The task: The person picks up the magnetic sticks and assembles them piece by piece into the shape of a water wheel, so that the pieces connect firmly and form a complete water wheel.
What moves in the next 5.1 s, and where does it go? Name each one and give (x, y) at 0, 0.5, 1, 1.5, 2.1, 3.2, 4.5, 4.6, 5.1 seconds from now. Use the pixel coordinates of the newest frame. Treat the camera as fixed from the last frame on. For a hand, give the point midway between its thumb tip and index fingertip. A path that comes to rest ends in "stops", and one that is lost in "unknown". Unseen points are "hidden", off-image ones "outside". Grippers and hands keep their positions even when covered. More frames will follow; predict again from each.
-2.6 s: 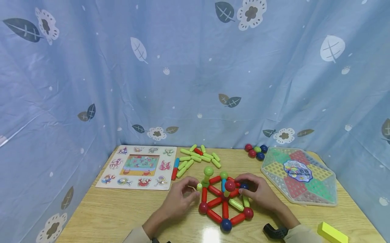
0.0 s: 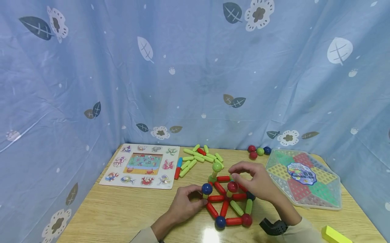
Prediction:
lime green magnetic stick: (184, 171) (184, 171) (189, 170) (196, 168) (211, 176) (213, 174) stops
red magnetic stick: (177, 173) (177, 173) (177, 173) (177, 173) (177, 173) (177, 177) (218, 180) (221, 187) (221, 187)
left hand: (210, 199) (186, 174) (188, 179) (198, 172) (213, 176) (183, 172) (221, 183) (224, 188) (224, 190)
right hand: (233, 174) (251, 178) (251, 179) (250, 179) (239, 175) (246, 178) stops

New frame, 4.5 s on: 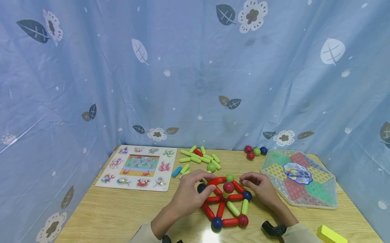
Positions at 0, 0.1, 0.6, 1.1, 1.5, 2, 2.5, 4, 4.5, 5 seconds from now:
magnetic stick and ball wheel structure: (225, 198) (225, 198) (225, 198) (225, 199) (226, 199) (231, 206) (231, 206) (232, 208) (232, 208) (231, 199)
lime green magnetic stick: hidden hidden hidden (202, 196) (205, 201) (211, 216) (210, 216) (212, 219) (212, 220) (226, 218)
dark blue magnetic ball: (202, 188) (202, 188) (202, 188) (203, 188) (205, 193) (212, 208) (211, 208) (213, 211) (213, 211) (228, 210)
lime green magnetic stick: (209, 175) (209, 175) (209, 175) (207, 176) (208, 181) (210, 193) (210, 193) hidden (213, 195) (218, 197)
red magnetic stick: (213, 182) (217, 188) (217, 188) (216, 188) (219, 191) (224, 201) (224, 201) (226, 204) (225, 204) (232, 196)
lime green magnetic stick: (185, 174) (185, 174) (185, 174) (185, 174) (185, 174) (184, 178) (194, 176) (225, 189) (224, 190) (223, 185)
left hand: (217, 184) (220, 189) (220, 191) (202, 178) (206, 194) (186, 178) (197, 177) (233, 195) (212, 189) (212, 202)
right hand: (243, 181) (243, 181) (243, 182) (240, 187) (239, 187) (238, 188) (238, 188) (238, 188) (238, 195) (244, 184)

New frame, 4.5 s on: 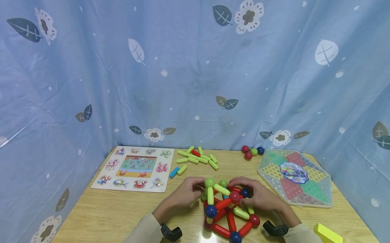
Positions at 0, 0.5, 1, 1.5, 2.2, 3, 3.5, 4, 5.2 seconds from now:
magnetic stick and ball wheel structure: (230, 208) (228, 199) (233, 202) stops
lime green magnetic stick: (210, 220) (224, 218) (249, 221) (248, 222) (248, 222) (249, 223) stops
dark blue magnetic ball: (211, 211) (225, 210) (253, 213) (253, 214) (252, 213) (254, 215) stops
lime green magnetic stick: (210, 196) (216, 197) (238, 208) (238, 209) stops
red magnetic stick: (223, 204) (230, 196) (246, 198) (246, 198) (246, 198) (246, 199) stops
lime green magnetic stick: (222, 190) (221, 185) (232, 193) stops
light blue magnetic stick: (174, 173) (174, 173) (174, 173) (177, 174) (179, 186) (213, 190) stops
red magnetic ball: (248, 156) (248, 156) (248, 156) (248, 156) (248, 156) (248, 156) (246, 157) (217, 178) (214, 181)
left hand: (209, 189) (210, 203) (195, 187) (175, 180) (185, 187) (216, 193) (215, 193) (214, 193) (190, 172)
right hand: (235, 195) (242, 183) (246, 181) (245, 182) (245, 182) (250, 167) (246, 158) (219, 177) (244, 185)

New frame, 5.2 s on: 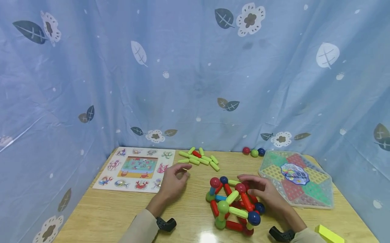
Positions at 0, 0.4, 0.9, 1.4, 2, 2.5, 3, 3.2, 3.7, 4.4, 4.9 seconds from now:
lime green magnetic stick: hidden (188, 173) (227, 179) (227, 186) (227, 186) (226, 186) (227, 186) (227, 186) (227, 186) stops
lime green magnetic stick: (183, 161) (183, 161) (183, 161) (183, 161) (183, 161) (186, 160) (188, 180) (191, 178) (212, 191) (218, 199) (219, 198)
lime green magnetic stick: (194, 161) (194, 161) (194, 161) (194, 161) (194, 161) (194, 161) (191, 167) (190, 168) (186, 171) stops
left hand: (191, 173) (191, 175) (232, 179) (232, 189) (207, 184) (188, 168) (189, 179) (193, 180) (215, 191) (221, 198) (212, 195)

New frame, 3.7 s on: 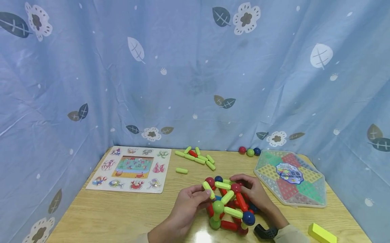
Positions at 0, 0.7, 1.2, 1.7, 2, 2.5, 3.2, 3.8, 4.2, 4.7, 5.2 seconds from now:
magnetic stick and ball wheel structure: (230, 205) (231, 207) (231, 207) (222, 196) (220, 191) (224, 192) (232, 201) (232, 201) (232, 201) (232, 201) (228, 205)
lime green magnetic stick: (244, 226) (246, 228) (246, 230) (238, 212) (239, 201) (244, 197) hidden hidden hidden hidden hidden
dark blue magnetic ball: (249, 219) (251, 221) (251, 223) (242, 204) (242, 193) (247, 191) (259, 197) (258, 196) (258, 196) (259, 197) (255, 198)
lime green magnetic stick: (233, 213) (235, 216) (235, 217) (228, 202) (228, 195) (236, 194) (249, 204) (249, 203) (249, 203) (249, 204) (247, 207)
red magnetic stick: (242, 202) (243, 205) (243, 205) (234, 191) (232, 183) (236, 182) (246, 190) (245, 190) (245, 190) (245, 190) (241, 193)
lime green magnetic stick: (227, 197) (228, 200) (228, 201) (220, 190) (219, 184) (224, 185) (236, 197) (235, 196) (235, 196) (235, 197) (233, 202)
light blue magnetic stick: (207, 191) (207, 191) (207, 193) (199, 186) (197, 184) (201, 189) (210, 206) (210, 206) (210, 206) (210, 207) (208, 216)
red magnetic ball: (210, 182) (209, 184) (210, 184) (201, 177) (198, 175) (202, 180) (212, 197) (211, 196) (211, 196) (211, 197) (209, 206)
lime green magnetic stick: (223, 186) (223, 188) (224, 188) (214, 178) (211, 174) (214, 177) (222, 190) (222, 189) (222, 190) (222, 190) (219, 197)
lime green magnetic stick: (208, 190) (214, 198) (215, 197) (207, 188) (206, 185) (212, 189) (225, 204) (225, 203) (225, 203) (224, 204) (223, 212)
lime green magnetic stick: (211, 165) (211, 165) (211, 165) (211, 165) (211, 165) (211, 165) (211, 165) (217, 170) (211, 175) (208, 179) (201, 188)
left hand: (211, 191) (217, 197) (208, 195) (203, 191) (201, 190) (205, 195) (205, 177) (220, 174) (213, 175) (210, 185) (204, 194)
right hand: (235, 185) (235, 185) (242, 192) (247, 190) (236, 206) (240, 202) (256, 201) (253, 199) (253, 198) (252, 199) (258, 166)

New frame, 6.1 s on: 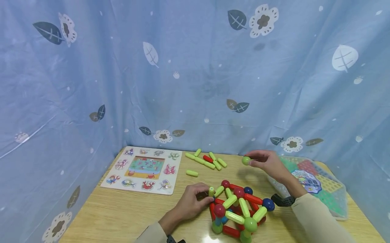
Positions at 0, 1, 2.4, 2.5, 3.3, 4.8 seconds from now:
magnetic stick and ball wheel structure: (239, 211) (238, 217) (238, 216) (238, 216) (246, 223) (244, 220)
dark blue magnetic ball: (268, 205) (270, 224) (269, 224) (269, 224) (280, 225) (278, 222)
lime green magnetic stick: (260, 214) (256, 231) (256, 231) (256, 231) (270, 237) (268, 234)
red magnetic stick: (254, 198) (254, 213) (253, 213) (253, 213) (263, 218) (260, 214)
lime green magnetic stick: (244, 208) (241, 219) (241, 219) (241, 219) (253, 229) (251, 225)
light blue magnetic stick: (218, 221) (212, 224) (212, 225) (212, 225) (224, 242) (223, 238)
red magnetic ball: (219, 211) (214, 214) (214, 214) (214, 214) (226, 232) (224, 228)
lime green magnetic stick: (230, 202) (227, 209) (227, 208) (227, 208) (237, 221) (235, 217)
lime green magnetic stick: (235, 217) (228, 226) (228, 226) (228, 226) (243, 241) (241, 236)
lime green magnetic stick: (211, 192) (212, 195) (213, 196) (213, 196) hidden (214, 205)
green magnetic ball: (246, 161) (217, 190) (215, 189) (215, 189) (220, 199) (214, 197)
lime green magnetic stick: (192, 173) (192, 173) (198, 180) (199, 185) (220, 215) (220, 211)
left hand: (216, 200) (217, 202) (200, 182) (202, 185) (227, 217) (219, 212)
right hand: (248, 160) (219, 189) (257, 190) stops

